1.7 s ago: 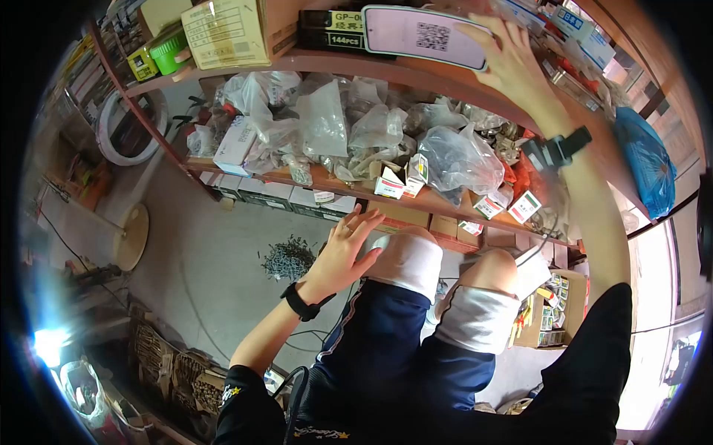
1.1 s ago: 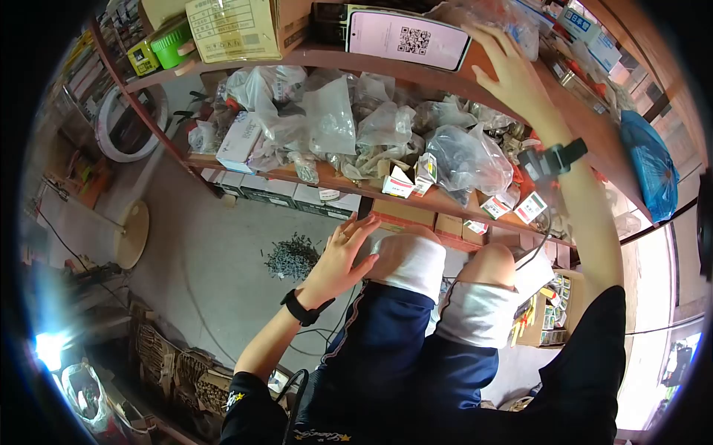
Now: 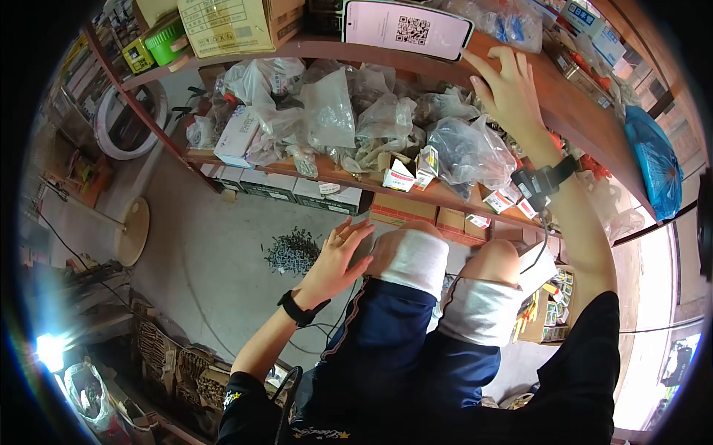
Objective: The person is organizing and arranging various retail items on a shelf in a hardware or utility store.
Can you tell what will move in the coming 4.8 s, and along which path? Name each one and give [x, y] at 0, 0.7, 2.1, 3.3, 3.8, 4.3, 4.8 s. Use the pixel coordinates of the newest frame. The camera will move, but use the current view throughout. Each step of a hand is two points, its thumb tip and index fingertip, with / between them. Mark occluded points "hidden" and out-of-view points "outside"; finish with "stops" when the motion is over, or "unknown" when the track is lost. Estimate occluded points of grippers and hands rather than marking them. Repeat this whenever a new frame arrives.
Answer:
right hand: [478, 75]/[468, 51] [480, 65]/[468, 40] [475, 35]/[470, 32] [403, 39]/[389, 9] [381, 44]/[365, 20] [372, 50]/[355, 24] [370, 48]/[356, 20]

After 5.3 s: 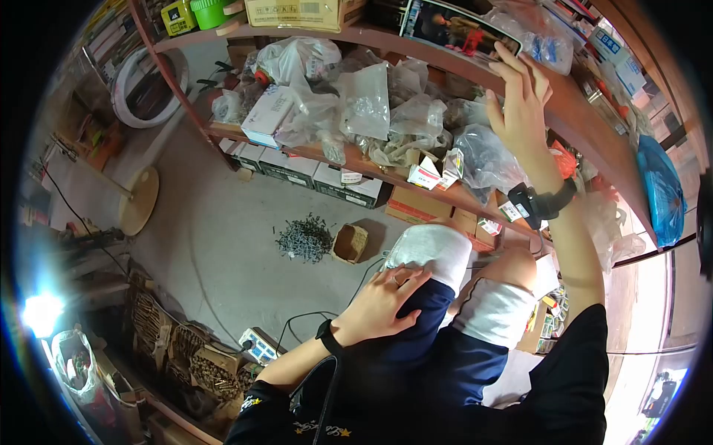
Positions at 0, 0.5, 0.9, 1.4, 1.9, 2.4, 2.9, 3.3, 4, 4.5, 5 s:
wide white box with red label: [546, 274] [546, 274] [546, 274] [546, 274] [546, 274] [546, 274] [541, 281] [541, 281] [538, 282] [536, 290] [610, 280]
left hand: [416, 309]/[427, 271] [425, 303]/[436, 268] [422, 249]/[432, 227] [533, 308]/[554, 278] [525, 220]/[540, 201] [466, 353]/[476, 341] [469, 331]/[475, 324] [473, 330]/[479, 324] [473, 329]/[476, 328] [468, 323]/[472, 323] [482, 323]/[488, 323]
right hand: [495, 92]/[498, 65] [533, 157]/[536, 134] [575, 253]/[573, 246] unknown

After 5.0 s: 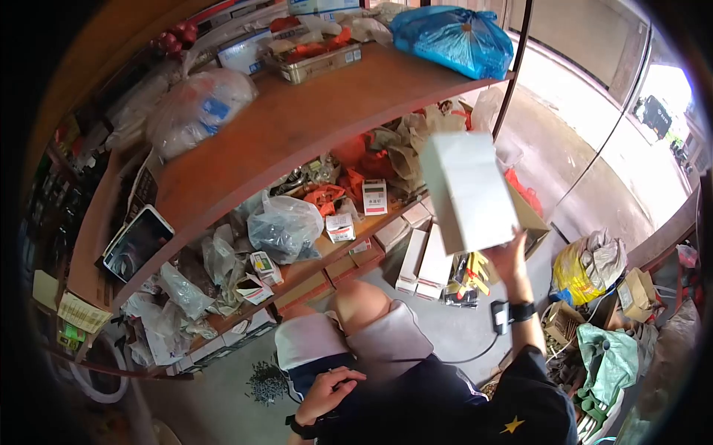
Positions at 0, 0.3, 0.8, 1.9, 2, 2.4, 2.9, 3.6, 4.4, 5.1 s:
wide white box with red label: [468, 191] [427, 64] [365, 73] [385, 72] stops
white box with red label: [437, 258] [437, 258] [437, 258] [441, 249] [441, 248] [441, 242] [495, 170] [269, 97] [268, 118] [268, 118]
narrow white box with red label: [412, 259] [412, 259] [412, 259] [412, 259] [412, 259] [412, 259] [412, 259] [412, 259] [414, 253] [435, 243]
left hand: [356, 381]/[363, 375] [367, 385]/[374, 374] [355, 406]/[361, 388] [351, 377]/[357, 371] [353, 376]/[358, 370] [368, 359]/[375, 347] [421, 253]/[413, 247] [402, 230]/[398, 237] [395, 215]/[397, 214] [381, 218]/[382, 224]
right hand: [522, 228]/[500, 218] [476, 111]/[487, 81] [416, 52]/[405, 70] [417, 271]/[449, 265] [417, 272]/[449, 265] [445, 260]/[459, 262] [536, 239]/[568, 191] [299, 102]/[337, 62] [401, 276]/[426, 265] [447, 264]/[440, 263]

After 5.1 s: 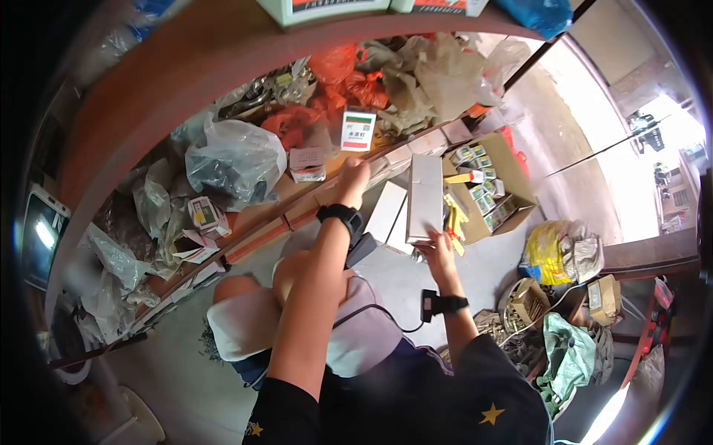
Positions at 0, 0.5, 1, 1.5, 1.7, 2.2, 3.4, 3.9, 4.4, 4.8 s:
narrow white box with red label: [426, 199] [413, 166] [150, 20] outside [141, 49] [133, 63] stops
white box with red label: [387, 212] [387, 212] [387, 212] [387, 212] hidden hidden [384, 206] [395, 202] outside outside
left hand: [366, 160]/[365, 168] [358, 172]/[358, 175] [354, 173]/[353, 169] [361, 178]/[363, 183] [371, 172]/[376, 174] [357, 166]/[356, 168] [357, 135]/[358, 139] [354, 147]/[355, 151] [357, 156]/[362, 164] [351, 161]/[353, 163]
right hand: [438, 229]/[427, 225] [563, 309]/[527, 222] unknown

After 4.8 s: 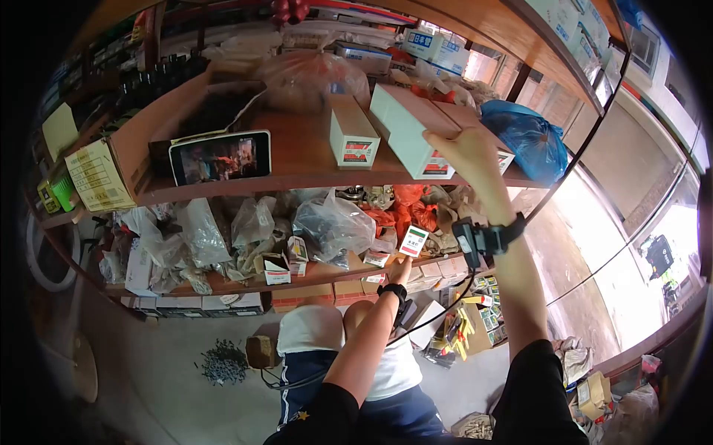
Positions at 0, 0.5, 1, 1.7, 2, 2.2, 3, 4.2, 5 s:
narrow white box with red label: [352, 132] [352, 132] [284, 130] [285, 131] [284, 128] [284, 125] [286, 132] stops
white box with red label: [412, 130] [360, 124] [323, 123] [325, 120] [327, 121] [329, 121] [331, 134] stops
white box with red label: [427, 324] [427, 324] [427, 324] [427, 324] [427, 324] [427, 324] [427, 324] [422, 330] [396, 134]
left hand: [409, 256]/[407, 259] [403, 253]/[403, 260] [422, 253]/[422, 260] [413, 248]/[411, 255] [408, 248]/[406, 254] [406, 247]/[403, 253] [413, 256]/[414, 265] [414, 261]/[412, 264] [405, 249]/[405, 255]
right hand: [430, 136]/[449, 152] [354, 130]/[389, 133] [306, 132]/[352, 121] [298, 148]/[304, 129] [295, 143]/[306, 128] [294, 138]/[309, 127] [424, 333]/[449, 336] [443, 336]/[436, 339] [403, 131]/[432, 117]

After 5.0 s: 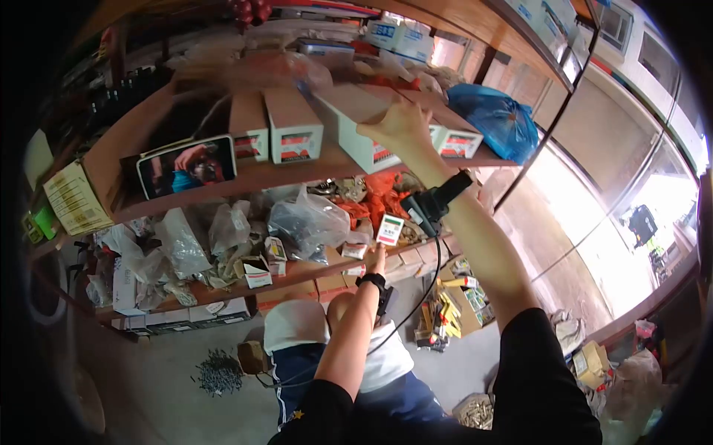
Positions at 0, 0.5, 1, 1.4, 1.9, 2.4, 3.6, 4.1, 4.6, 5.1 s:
wide white box with red label: [448, 126] [448, 126] [445, 125] [425, 123] stops
white box with red label: [421, 117] [421, 117] [421, 117] [397, 114] [382, 125] stops
white box with red label: [359, 125] [334, 115] [339, 127] stops
bunch of yellow-handled paintbrushes: [442, 315] [442, 315] [442, 315] [442, 315] [442, 315] [447, 315] [451, 252] [481, 272] [469, 260] [464, 260]
left hand: [381, 239]/[382, 244] [382, 238]/[383, 248] [390, 239]/[389, 243] [398, 238]/[397, 245] [398, 241]/[396, 247] [430, 252]/[427, 256] [469, 256]/[465, 263] [476, 267]/[480, 272] [475, 263]/[481, 267] [469, 271]/[467, 272]
right hand: [365, 121]/[393, 104] [326, 120]/[354, 122] [475, 119]/[478, 123] [456, 122]/[453, 122] [468, 272]/[473, 273] [447, 318]/[455, 331] [452, 287]/[452, 285] [466, 295]/[460, 294] [462, 286]/[467, 283] [492, 270]/[507, 240]

